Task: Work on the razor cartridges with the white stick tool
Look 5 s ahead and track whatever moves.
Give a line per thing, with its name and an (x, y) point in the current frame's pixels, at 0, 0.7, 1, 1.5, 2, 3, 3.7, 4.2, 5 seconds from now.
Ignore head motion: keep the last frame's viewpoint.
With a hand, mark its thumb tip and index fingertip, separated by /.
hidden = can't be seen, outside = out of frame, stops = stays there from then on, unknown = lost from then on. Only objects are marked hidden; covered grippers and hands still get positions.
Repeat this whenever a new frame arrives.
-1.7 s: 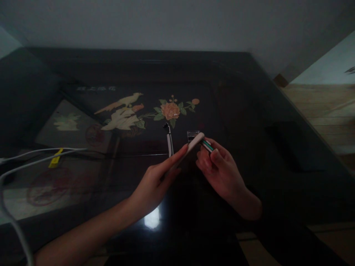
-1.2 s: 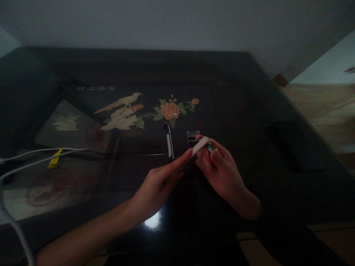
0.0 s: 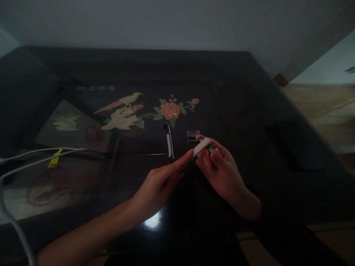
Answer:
white stick-shaped brush: (192, 156) (185, 151) (187, 152) (194, 159) (186, 152) (192, 157) (193, 158) (193, 157) (196, 161)
left hand: (180, 176)/(191, 152) (178, 169)/(185, 145) (178, 171)/(186, 147) (183, 179)/(192, 153) (178, 170)/(186, 146) (180, 174)/(192, 151) (183, 178)/(193, 152) (183, 176)/(192, 151) (184, 182)/(196, 155)
right hand: (211, 148)/(197, 138) (212, 147)/(201, 144) (211, 147)/(199, 143) (211, 149)/(199, 138) (214, 149)/(202, 144) (212, 150)/(197, 140) stops

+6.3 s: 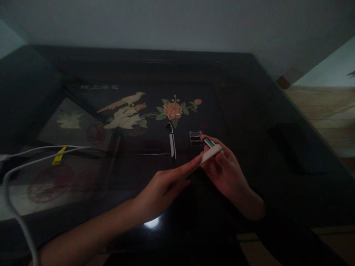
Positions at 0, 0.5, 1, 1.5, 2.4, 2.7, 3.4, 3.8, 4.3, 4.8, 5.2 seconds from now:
white stick-shaped brush: (200, 161) (191, 152) (196, 158) (194, 155) (197, 160) (195, 157) (194, 157) (198, 160) (190, 151) (197, 158) (196, 157)
left hand: (187, 183)/(200, 155) (182, 171)/(191, 147) (185, 178)/(195, 152) (185, 175)/(194, 149) (187, 180)/(196, 153) (185, 176)/(195, 151) (186, 177)/(195, 151) (187, 179)/(198, 153) (182, 169)/(189, 146) (185, 179)/(196, 153) (184, 176)/(195, 152)
right hand: (217, 152)/(203, 139) (218, 151)/(205, 145) (218, 151)/(202, 139) (219, 150)/(201, 141) (216, 150)/(203, 139) (217, 151)/(202, 139) (218, 151)/(202, 139) (217, 150)/(202, 138) (218, 149)/(207, 150) (218, 149)/(203, 138) (217, 148)/(201, 139)

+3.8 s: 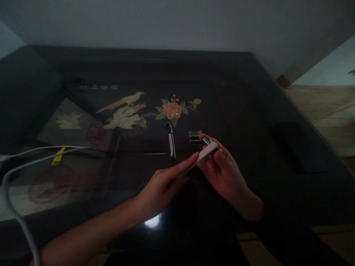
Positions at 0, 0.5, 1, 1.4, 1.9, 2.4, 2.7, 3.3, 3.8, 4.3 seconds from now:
white stick-shaped brush: (197, 160) (189, 151) (196, 157) (195, 156) (192, 153) (198, 159) (192, 153) (196, 159) (195, 157) (193, 154)
left hand: (186, 179)/(197, 153) (181, 169)/(188, 146) (184, 179)/(195, 152) (183, 175)/(194, 151) (183, 173)/(192, 147) (186, 181)/(198, 154) (183, 173)/(191, 147) (185, 180)/(196, 152) (184, 177)/(195, 151) (184, 175)/(193, 148)
right hand: (215, 149)/(201, 137) (217, 148)/(205, 149) (216, 149)/(201, 137) (216, 147)/(200, 138) (216, 147)/(202, 141) stops

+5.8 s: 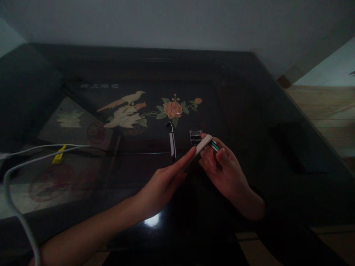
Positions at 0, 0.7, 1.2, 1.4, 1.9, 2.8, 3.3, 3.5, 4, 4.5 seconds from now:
white stick-shaped brush: (194, 154) (195, 154) (195, 154) (200, 160) (192, 151) (200, 160) (192, 151) (195, 155) (198, 158) (193, 152)
left hand: (184, 175)/(195, 148) (184, 174)/(195, 148) (185, 174)/(195, 148) (187, 182)/(200, 154) (183, 172)/(192, 146) (187, 181)/(200, 153) (183, 172)/(192, 145) (184, 176)/(195, 150) (186, 179)/(198, 153) (184, 173)/(193, 147)
right hand: (218, 147)/(203, 138) (216, 148)/(200, 139) (218, 148)/(202, 139) (217, 148)/(203, 138) (216, 148)/(205, 143) (217, 149)/(204, 138) (218, 148)/(208, 146) (218, 148)/(202, 138) (217, 149)/(204, 138) (218, 148)/(206, 144)

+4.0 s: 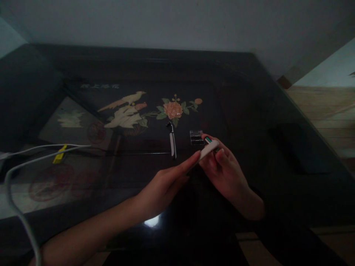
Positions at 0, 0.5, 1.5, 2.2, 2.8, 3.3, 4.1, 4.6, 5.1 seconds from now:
white stick-shaped brush: (198, 158) (193, 152) (180, 147) (186, 159) (173, 146) (163, 145) (170, 156) (166, 158) (179, 141)
black razor cartridge with green strip: (211, 143) (214, 146) (193, 153) (187, 159) (182, 164) (186, 172) (187, 173) (185, 175) (207, 139)
left hand: (186, 179)/(198, 153) (184, 173)/(193, 147) (179, 167)/(183, 150) (175, 163)/(180, 160) (180, 167)/(182, 162) (185, 173)/(181, 169) (188, 177)/(185, 170) (184, 177)/(184, 170) (178, 162)/(177, 136)
right hand: (217, 149)/(204, 138) (218, 148)/(206, 144) (197, 154)/(187, 155) (183, 163)/(179, 172) (186, 161)/(191, 171) (195, 172)/(177, 172) (197, 175)/(178, 174) (195, 179)/(172, 174) (210, 141)/(198, 139)

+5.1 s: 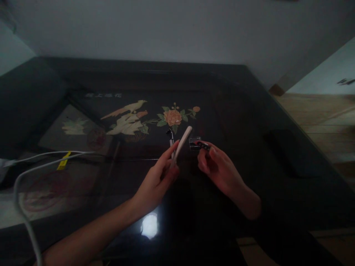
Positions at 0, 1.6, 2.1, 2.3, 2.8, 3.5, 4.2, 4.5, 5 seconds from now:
white stick-shaped brush: (179, 148) hidden (189, 154) (188, 154) (195, 163) (189, 154) (195, 162) (189, 155) (188, 153)
right hand: (207, 147)/(196, 146) (204, 152)/(198, 144) (208, 154)/(201, 149) stops

